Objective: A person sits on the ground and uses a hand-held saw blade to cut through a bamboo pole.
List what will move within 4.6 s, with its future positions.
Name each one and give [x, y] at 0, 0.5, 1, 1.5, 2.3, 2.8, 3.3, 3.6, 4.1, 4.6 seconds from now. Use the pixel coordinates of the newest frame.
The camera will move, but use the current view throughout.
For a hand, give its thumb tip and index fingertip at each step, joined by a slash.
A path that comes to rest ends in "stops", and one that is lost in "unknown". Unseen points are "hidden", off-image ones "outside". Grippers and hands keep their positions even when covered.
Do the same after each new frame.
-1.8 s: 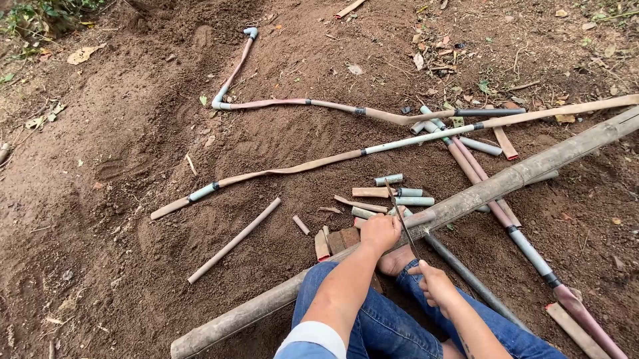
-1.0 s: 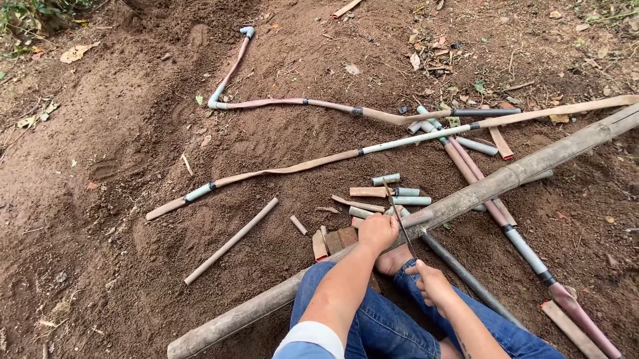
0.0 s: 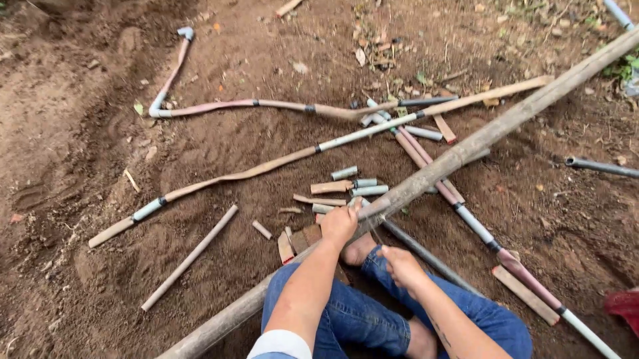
hand saw blade with dark handle: [373, 227] [386, 213] [373, 217] [371, 223] [372, 221] [369, 221] [377, 239] [372, 231] [373, 223] [355, 217]
short pinkish-brown pipe piece: [368, 210] [366, 208] [371, 206] [373, 209] [375, 207] [373, 207] [371, 208] [372, 210] [383, 216] [363, 213]
right hand: [385, 248]/[377, 257] [398, 256]/[386, 259] [392, 260]/[392, 237] [405, 277]/[397, 253] [403, 278]/[395, 252] [399, 273]/[389, 247] [407, 301]/[402, 269] [392, 280]/[390, 256] [396, 275]/[392, 248] [376, 266]/[372, 234]

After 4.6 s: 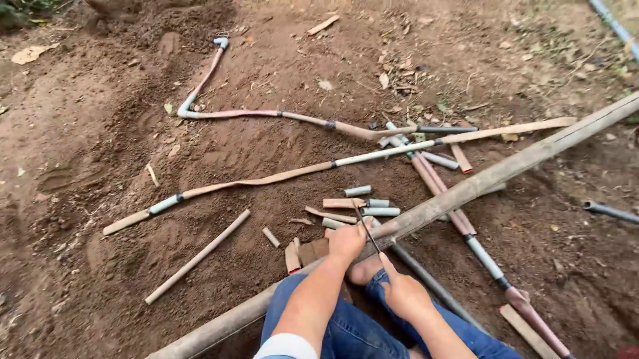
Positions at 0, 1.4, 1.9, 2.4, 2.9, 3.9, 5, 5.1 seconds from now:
hand saw blade with dark handle: [369, 235] [371, 234] [369, 232] [367, 226] [372, 241] [377, 248] [377, 248] [383, 262]
right hand: [386, 288]/[384, 255] [382, 301]/[387, 263] [379, 293]/[383, 257] [376, 285]/[381, 249] [385, 306]/[392, 268] [383, 298]/[393, 270] [393, 294]/[390, 310] [400, 315]/[397, 330]

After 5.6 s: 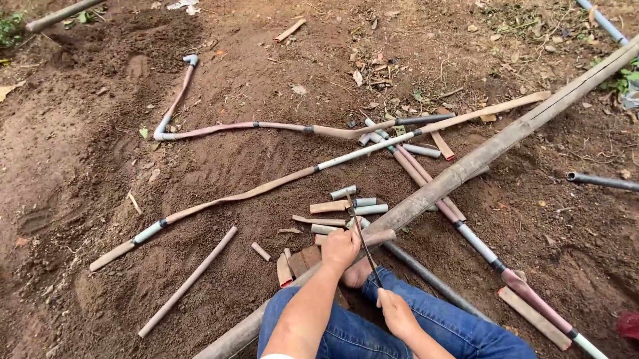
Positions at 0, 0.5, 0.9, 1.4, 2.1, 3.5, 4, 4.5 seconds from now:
hand saw blade with dark handle: [365, 247] [363, 246] [360, 247] [362, 248] [366, 254] [368, 256] [363, 248] [366, 266]
left hand: [355, 232]/[349, 237] [353, 231]/[346, 241] [351, 233]/[345, 242] [349, 234]/[345, 226] [352, 232]/[349, 228] [357, 242]/[353, 223] [353, 237]/[349, 223] [349, 230]/[344, 238]
right hand: [381, 289]/[380, 308] [384, 282]/[377, 305] [378, 272]/[372, 296] [383, 285]/[376, 308] [384, 292]/[375, 307] [380, 296]/[376, 316] [377, 277]/[372, 300] [383, 307]/[379, 325]

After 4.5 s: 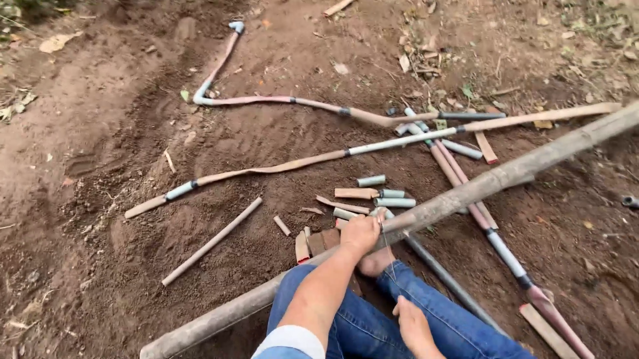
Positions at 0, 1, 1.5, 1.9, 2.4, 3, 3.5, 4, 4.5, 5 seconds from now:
hand saw blade with dark handle: [389, 257] [393, 259] [406, 255] [406, 238] [386, 230] [381, 232] [383, 238] [385, 239] [387, 245] [387, 248]
right hand: [403, 299]/[396, 317] [404, 302]/[397, 300] [418, 307]/[404, 310] [422, 295]/[424, 273] [410, 287]/[407, 260] [402, 292]/[400, 259] [402, 300]/[401, 268] [400, 301]/[402, 269] [399, 299]/[407, 272] [401, 303]/[403, 288]

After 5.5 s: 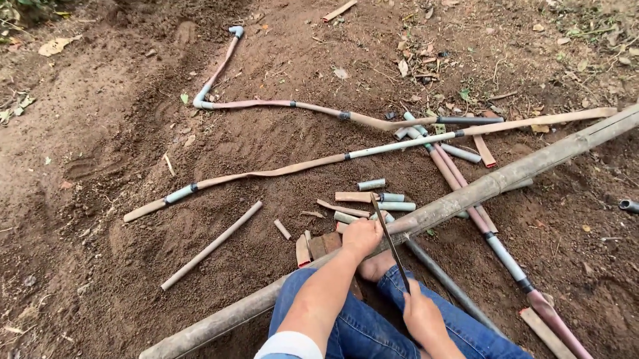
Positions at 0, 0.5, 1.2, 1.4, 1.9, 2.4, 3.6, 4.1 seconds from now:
right hand: [406, 298]/[407, 282] [402, 287]/[405, 272] [409, 309]/[413, 291] [401, 284]/[405, 270] [406, 296]/[409, 284] [408, 304]/[411, 289] [398, 278]/[404, 266] [402, 286]/[404, 275]

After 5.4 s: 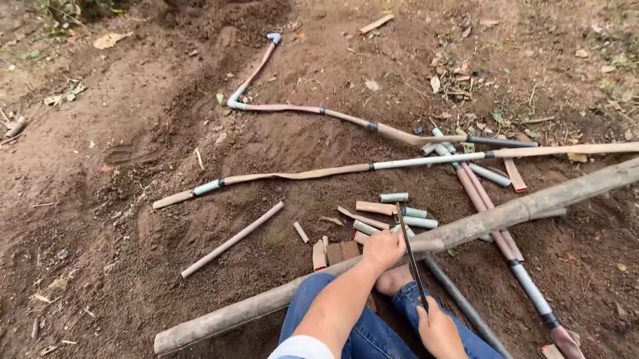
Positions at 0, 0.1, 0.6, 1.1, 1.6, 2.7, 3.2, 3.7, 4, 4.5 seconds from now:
hand saw blade with dark handle: [411, 257] [412, 254] [412, 256] [409, 259] [411, 262] [413, 264] [413, 266] [414, 271] [413, 255] [410, 254]
right hand: [419, 311]/[422, 302] [417, 305]/[420, 300] [419, 306]/[418, 309] [426, 307]/[411, 307] [425, 305]/[414, 301] [431, 308]/[417, 310] [428, 315]/[413, 319] [429, 320]/[415, 322] [429, 294]/[413, 300] [428, 296]/[412, 303]

